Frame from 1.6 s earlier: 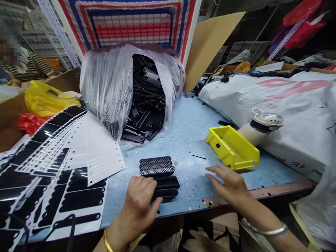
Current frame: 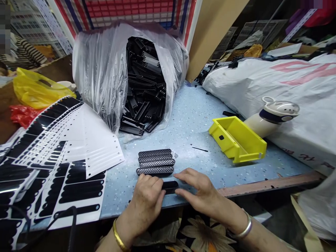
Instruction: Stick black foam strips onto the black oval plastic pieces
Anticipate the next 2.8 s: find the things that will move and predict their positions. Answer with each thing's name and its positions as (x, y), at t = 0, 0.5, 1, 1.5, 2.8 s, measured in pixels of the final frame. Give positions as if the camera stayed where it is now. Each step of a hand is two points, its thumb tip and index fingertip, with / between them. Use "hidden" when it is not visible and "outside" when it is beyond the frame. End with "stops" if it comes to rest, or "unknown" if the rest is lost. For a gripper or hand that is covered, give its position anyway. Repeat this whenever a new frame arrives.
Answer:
black oval plastic piece: (166, 185) (165, 186) (166, 185) (170, 185) (154, 189)
left hand: (161, 187)/(166, 186) (161, 187)/(165, 187) (161, 187)/(164, 189) (157, 191)/(164, 172) (129, 196)/(133, 198)
right hand: (178, 187)/(172, 177) (178, 188)/(165, 184) (182, 182)/(176, 178) (166, 182)/(169, 179) (173, 187)/(167, 182)

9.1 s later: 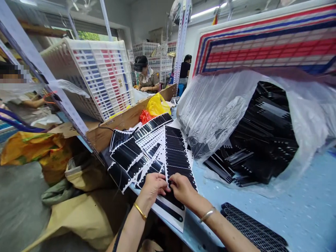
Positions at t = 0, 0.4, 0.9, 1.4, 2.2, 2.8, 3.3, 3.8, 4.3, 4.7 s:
sheet of black foam strips: (177, 157) (181, 163) (181, 165) (179, 165) (183, 168) (180, 164) (178, 166) stops
black foam strip: hidden hidden hidden hidden (187, 208) (182, 203) (289, 247) outside outside outside
left hand: (169, 184)/(167, 180) (175, 188)/(172, 190) (178, 190)/(175, 194) (178, 190)/(173, 191) (179, 197)/(176, 193) (171, 192)/(171, 190) (174, 192)/(170, 194) (231, 235)/(220, 233) outside/(229, 251) outside
right hand: (173, 186)/(168, 186) (187, 191)/(182, 190) (182, 200)/(183, 201) (178, 229)/(177, 227) (183, 210)/(178, 206) (189, 194)/(188, 202) outside/(275, 241) outside outside outside

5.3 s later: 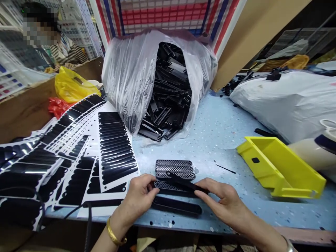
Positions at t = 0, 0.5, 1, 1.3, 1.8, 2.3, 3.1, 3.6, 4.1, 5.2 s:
black foam strip: (185, 183) (174, 187) (173, 189) (173, 188) (172, 188) (173, 189) stops
right hand: (197, 190)/(192, 190) (191, 191)/(182, 184) (190, 190)/(181, 186) (189, 191)/(182, 188) (189, 191)/(185, 194) (189, 191)/(186, 197) (188, 192)/(185, 198) (189, 191)/(186, 200) (189, 193)/(181, 188) (192, 195)/(183, 186)

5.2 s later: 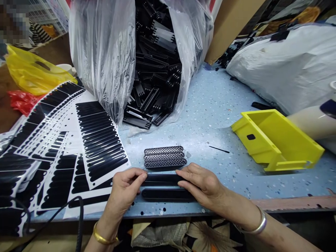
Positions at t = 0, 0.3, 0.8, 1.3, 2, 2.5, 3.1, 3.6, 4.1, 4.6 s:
black foam strip: (163, 179) (164, 179) (164, 179) (165, 179) (171, 182) (167, 178) stops
black oval lattice plastic piece: (163, 181) (164, 181) (164, 181) (165, 182) (171, 184) (167, 179) stops
thin black pick tool: (219, 149) (219, 149) (219, 149) (219, 149) (220, 149) (206, 171) (193, 183) (192, 180) hidden hidden
left hand: (147, 174)/(148, 178) (147, 174)/(148, 178) (147, 174)/(148, 178) (147, 175)/(148, 179) (166, 185)/(173, 187) (184, 181)/(185, 181) (182, 184)/(186, 185) (182, 183)/(185, 188) stops
right hand: (182, 181)/(172, 173) (183, 182)/(173, 173) (184, 182)/(172, 174) (188, 179)/(183, 171) (224, 150)/(222, 151) (214, 172)/(204, 169) (202, 183)/(195, 187) (200, 180)/(193, 189) (194, 177)/(195, 186) (191, 179)/(194, 185)

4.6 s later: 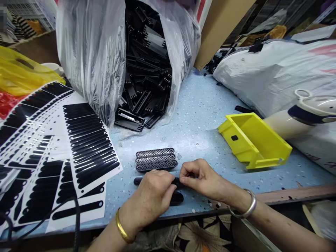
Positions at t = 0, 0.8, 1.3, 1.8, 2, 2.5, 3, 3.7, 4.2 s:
left hand: (173, 185)/(174, 189) (170, 183)/(174, 187) (152, 190)/(163, 191) (141, 196)/(151, 192) (142, 196)/(152, 193) (142, 195)/(151, 193) (142, 195)/(151, 193) (141, 196)/(151, 195) (139, 197)/(151, 197)
right hand: (180, 180)/(184, 185) (186, 179)/(181, 187) (176, 177)/(181, 185) (176, 174)/(182, 184) (177, 174)/(184, 184) (178, 174)/(187, 185) (180, 174)/(191, 186) (172, 173)/(176, 181) (179, 174)/(176, 172)

